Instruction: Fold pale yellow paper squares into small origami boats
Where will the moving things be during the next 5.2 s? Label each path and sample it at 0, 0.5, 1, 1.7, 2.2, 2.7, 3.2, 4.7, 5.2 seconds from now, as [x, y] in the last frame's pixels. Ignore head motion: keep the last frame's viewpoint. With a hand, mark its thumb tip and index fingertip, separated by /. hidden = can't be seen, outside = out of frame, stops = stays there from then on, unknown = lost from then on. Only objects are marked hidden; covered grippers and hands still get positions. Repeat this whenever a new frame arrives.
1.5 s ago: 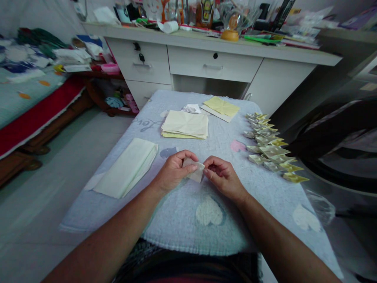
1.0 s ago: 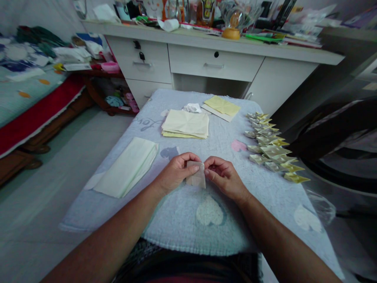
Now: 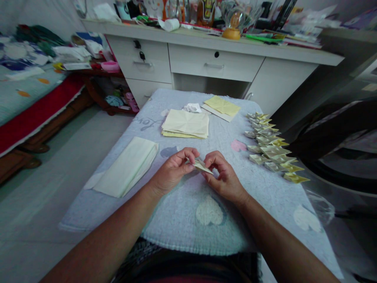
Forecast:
small folded pale yellow paper: [201, 166] [198, 171] [197, 174] [197, 176] [201, 175] stops
left hand: [195, 166]/[192, 165] [199, 164]/[196, 164] [201, 166]/[198, 168] [201, 167]/[198, 170] [204, 170]/[201, 171] [203, 169]/[201, 159] [199, 172]/[202, 171] [201, 172]/[200, 175] [196, 171]/[195, 172]
right hand: [203, 174]/[206, 170] [202, 172]/[205, 172] [203, 169]/[204, 171] [203, 169]/[202, 171] [209, 164]/[210, 169] [206, 164]/[208, 168] [208, 167]/[207, 166] [208, 175]/[206, 173] [207, 170]/[207, 173]

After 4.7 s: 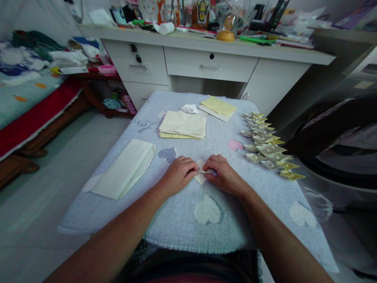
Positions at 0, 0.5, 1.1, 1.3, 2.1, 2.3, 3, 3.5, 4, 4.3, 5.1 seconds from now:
left hand: [198, 172]/[198, 175] [194, 171]/[193, 172] [192, 169]/[192, 171] [192, 168]/[191, 172] [196, 172]/[196, 174] [196, 172]/[195, 175] [195, 169]/[192, 172] [193, 168]/[190, 171] [191, 168]/[189, 172] [185, 163]/[185, 165] [200, 177]/[205, 172]
right hand: [206, 175]/[204, 173] [205, 170]/[205, 173] [205, 166]/[206, 170] [205, 166]/[206, 170] [202, 173]/[201, 169] [203, 171]/[201, 170] [202, 167]/[204, 170] [204, 165]/[207, 169] [203, 165]/[207, 169] [204, 165]/[207, 169] [208, 166]/[209, 169]

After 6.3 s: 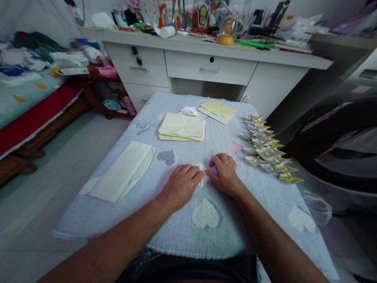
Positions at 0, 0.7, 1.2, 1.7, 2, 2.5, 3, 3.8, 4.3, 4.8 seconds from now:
small folded pale yellow paper: [201, 175] [201, 175] [199, 174] [199, 175] [201, 177] [201, 176] [202, 176] [202, 164] [204, 169] [200, 170]
left hand: [199, 180]/[203, 175] [197, 181]/[201, 174] [182, 184]/[190, 177] [190, 175]/[196, 171] [202, 172]/[202, 174] [202, 172]/[201, 173] [199, 171]/[205, 165] [200, 165]/[197, 161] [191, 168]/[198, 168] [189, 171]/[196, 171]
right hand: [208, 170]/[209, 166] [204, 170]/[209, 165] [204, 170]/[209, 165] [200, 171]/[208, 165] [201, 170]/[208, 166] [211, 170]/[210, 166] [212, 168]/[209, 167] [206, 168]/[206, 169] [208, 169]/[205, 165] [210, 175]/[205, 173]

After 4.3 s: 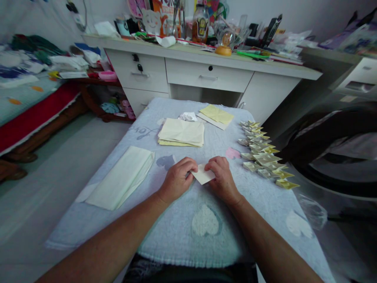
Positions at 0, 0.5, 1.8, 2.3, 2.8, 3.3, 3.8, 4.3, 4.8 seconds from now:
left hand: [190, 173]/[197, 174] [188, 177]/[195, 177] [191, 173]/[188, 176] [191, 173]/[187, 176] [191, 173]/[188, 175] [191, 173]/[188, 174] [190, 172]/[199, 169] stops
right hand: [207, 174]/[204, 170] [209, 181]/[204, 178] [205, 172]/[206, 175] [204, 173]/[207, 176] [204, 172]/[207, 176] [205, 172]/[207, 176] [204, 172]/[207, 172] [196, 172]/[205, 162] [207, 174]/[211, 160]

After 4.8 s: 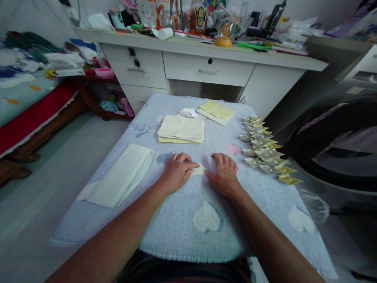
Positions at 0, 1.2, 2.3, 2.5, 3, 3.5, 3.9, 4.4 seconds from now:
small folded pale yellow paper: [198, 170] [197, 169] [198, 170] [198, 170] [199, 168] [201, 164] [203, 165] [205, 166]
left hand: [191, 170]/[200, 166] [188, 171]/[194, 159] [191, 171]/[198, 159] [192, 172]/[200, 167] [196, 174]/[201, 166] [197, 165]/[197, 161] [202, 171]/[205, 161] [203, 173]/[204, 163]
right hand: [208, 170]/[211, 157] [199, 172]/[200, 169] [209, 172]/[205, 159] [207, 174]/[206, 167] [203, 173]/[206, 169] [207, 168]/[212, 161] [202, 170]/[207, 167] [204, 171]/[206, 170]

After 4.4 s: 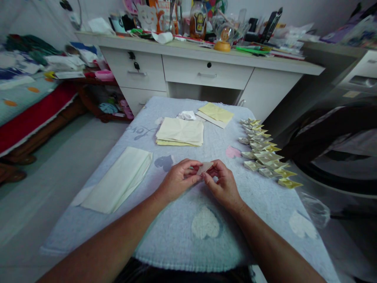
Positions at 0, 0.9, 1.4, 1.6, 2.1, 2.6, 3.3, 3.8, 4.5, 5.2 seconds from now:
small folded pale yellow paper: [204, 169] [198, 170] [198, 171] [199, 175] [199, 176] [200, 174] [198, 178] stops
left hand: [202, 177]/[203, 166] [196, 169]/[197, 160] [201, 176]/[197, 160] [202, 180]/[201, 164] [205, 180]/[199, 181] [204, 177]/[200, 172] [194, 175]/[197, 173] [189, 181]/[198, 176] [195, 177]/[196, 180] [192, 175]/[192, 177]
right hand: [203, 174]/[205, 173] [209, 176]/[199, 169] [207, 172]/[207, 165] [202, 173]/[203, 174] [202, 172]/[203, 176] [202, 172]/[205, 178] [205, 177]/[202, 175] [203, 184]/[200, 177] [202, 181]/[199, 179] [202, 175]/[202, 177]

